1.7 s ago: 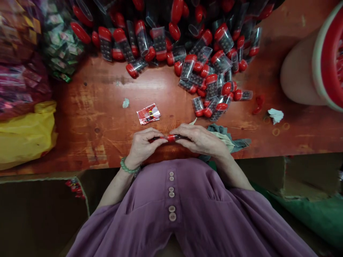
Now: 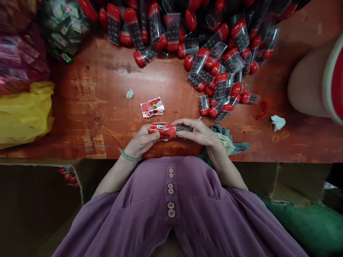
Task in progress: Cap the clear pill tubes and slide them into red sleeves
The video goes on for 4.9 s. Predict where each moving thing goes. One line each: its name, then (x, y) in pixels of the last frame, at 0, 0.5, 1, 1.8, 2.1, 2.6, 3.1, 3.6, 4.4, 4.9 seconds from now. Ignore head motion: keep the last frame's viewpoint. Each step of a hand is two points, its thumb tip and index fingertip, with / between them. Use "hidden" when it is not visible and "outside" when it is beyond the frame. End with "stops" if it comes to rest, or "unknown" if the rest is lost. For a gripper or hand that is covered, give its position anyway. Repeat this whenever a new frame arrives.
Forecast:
clear pill tube with red cap: (179, 130) (175, 128) (171, 127) (165, 125) (166, 126) (164, 123) (164, 121) (161, 125) (130, 147) hidden
red printed sleeve: (162, 130) (159, 127) (157, 120) (150, 117) (151, 116) (147, 115) (149, 113) (152, 120) (124, 145) hidden
left hand: (164, 133)/(169, 129) (168, 128)/(166, 127) (165, 126)/(164, 126) (159, 121)/(159, 121) (162, 122)/(161, 122) (160, 121)/(162, 118) (158, 121)/(159, 120) (158, 126)/(161, 125) (131, 151)/(133, 146) (63, 174)/(39, 167)
right hand: (176, 134)/(170, 127) (170, 132)/(167, 123) (167, 129)/(166, 120) (165, 131)/(161, 118) (166, 131)/(163, 118) (163, 130)/(162, 120) (160, 129)/(161, 117) (160, 134)/(159, 119) (136, 157)/(135, 145) (164, 114)/(159, 109)

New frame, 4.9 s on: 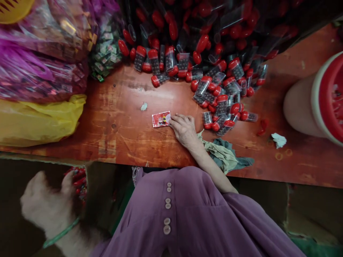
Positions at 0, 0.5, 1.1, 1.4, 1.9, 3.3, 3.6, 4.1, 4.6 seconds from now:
clear pill tube with red cap: (207, 120) (207, 120) (201, 119) (205, 120) (202, 129) (181, 144) (182, 144) (182, 140) (183, 141)
red printed sleeve: (161, 119) (161, 119) (161, 119) (163, 119) (171, 127) (167, 145) (167, 145) stops
left hand: (79, 172)/(62, 163) (163, 126)/(170, 119) (162, 122)/(162, 126) (161, 122)/(161, 124) (172, 130)/(172, 130) (174, 148)/(173, 148) (174, 148)/(174, 149) (174, 142)/(175, 146) (178, 146)/(177, 146)
right hand: (172, 125)/(168, 121) (181, 127)/(176, 124) (203, 124)/(200, 116) (199, 121)/(206, 120) (198, 133)/(200, 125) (181, 148)/(178, 146) (177, 149)/(180, 145) (178, 142)/(182, 139) (178, 145)/(179, 140)

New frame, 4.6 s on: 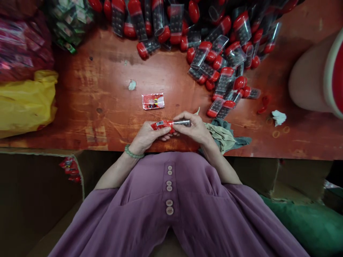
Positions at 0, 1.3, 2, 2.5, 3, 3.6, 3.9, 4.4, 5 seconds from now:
clear pill tube with red cap: (178, 123) (175, 124) (173, 121) (170, 119) (166, 116) (163, 112) (162, 115) (153, 113) (153, 111)
red printed sleeve: (161, 126) (162, 120) (158, 111) (155, 109) (151, 105) (150, 103) (149, 104) (140, 101) (147, 106)
left hand: (173, 129)/(172, 129) (171, 124)/(172, 130) (167, 118)/(167, 124) (166, 117)/(165, 117) (160, 109)/(162, 112) (162, 111)/(165, 109) (157, 110)/(161, 108) (147, 105)/(153, 107) (155, 111)/(158, 118)
right hand: (173, 127)/(174, 122) (173, 121)/(169, 119) (169, 122)/(168, 116) (167, 126)/(165, 111) (163, 121)/(161, 107) (163, 117)/(161, 101) (160, 119)/(161, 100) (155, 120)/(152, 101) (156, 118)/(153, 108)

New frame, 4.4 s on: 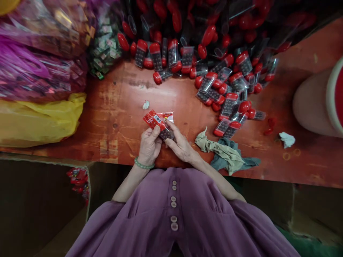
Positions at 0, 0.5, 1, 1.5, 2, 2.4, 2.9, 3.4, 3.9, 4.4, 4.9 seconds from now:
clear pill tube with red cap: (164, 131) (164, 129) (152, 139) (44, 206) hidden hidden hidden hidden hidden hidden hidden
red printed sleeve: (154, 121) (159, 125) (147, 136) (41, 205) hidden hidden hidden hidden hidden hidden hidden
clear pill tube with red cap: (232, 129) (232, 129) (232, 129) (232, 129) (232, 129) (232, 129) (232, 129) (234, 130) (202, 134) (191, 142) (191, 145)
red printed sleeve: (164, 119) (164, 119) (164, 119) (164, 119) (164, 119) (164, 117) (164, 117) (165, 117) (175, 132) (175, 141) (174, 144)
left hand: (161, 125)/(164, 126) (167, 131)/(169, 136) (153, 142)/(161, 142) (91, 178)/(96, 160) (164, 133)/(169, 124) (167, 126)/(170, 126) (170, 125)/(169, 125) (168, 123)/(169, 123) (177, 137)/(177, 137) (178, 144)/(178, 143) (179, 147)/(180, 146)
right hand: (165, 138)/(164, 120) (167, 136)/(164, 126) (151, 147)/(155, 141) (169, 130)/(168, 120) (171, 126)/(165, 124) (206, 143)/(207, 131) (206, 148)/(211, 151) (231, 127)/(235, 126) (198, 139)/(195, 127) (191, 146)/(184, 136) (190, 149)/(183, 140)

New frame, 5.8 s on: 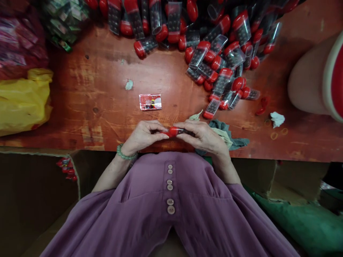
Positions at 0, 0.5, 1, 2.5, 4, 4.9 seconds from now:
clear pill tube with red cap: (181, 131) (177, 135) (175, 134) (165, 120) (167, 113) (162, 111)
red printed sleeve: (166, 132) (163, 135) (163, 136) (149, 113) (152, 102) (149, 97)
left hand: (171, 135)/(170, 133) (170, 135)/(169, 137) (172, 137)/(170, 138) (163, 118)/(162, 117) (165, 107)/(164, 107) (155, 101)/(157, 104)
right hand: (177, 135)/(170, 127) (174, 139)/(163, 134) (171, 140)/(165, 135) (161, 125)/(158, 114) (166, 117)/(168, 105) (160, 117)/(164, 107)

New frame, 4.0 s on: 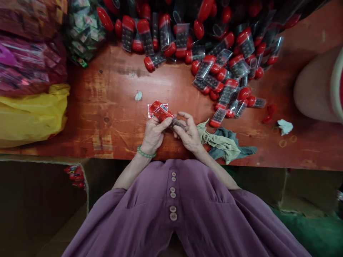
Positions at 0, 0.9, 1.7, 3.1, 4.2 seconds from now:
clear pill tube with red cap: (176, 123) (171, 121) (171, 123) (163, 124) (160, 123)
red printed sleeve: (161, 112) (158, 108) (163, 113) (155, 120) (154, 119)
left hand: (174, 118)/(173, 118) (165, 113)/(166, 114) (167, 123)/(169, 126) (163, 125)/(172, 122) (164, 125)/(174, 123)
right hand: (174, 127)/(176, 114) (170, 127)/(172, 117) (172, 130)/(174, 125) (166, 133)/(174, 129) (164, 131)/(175, 127)

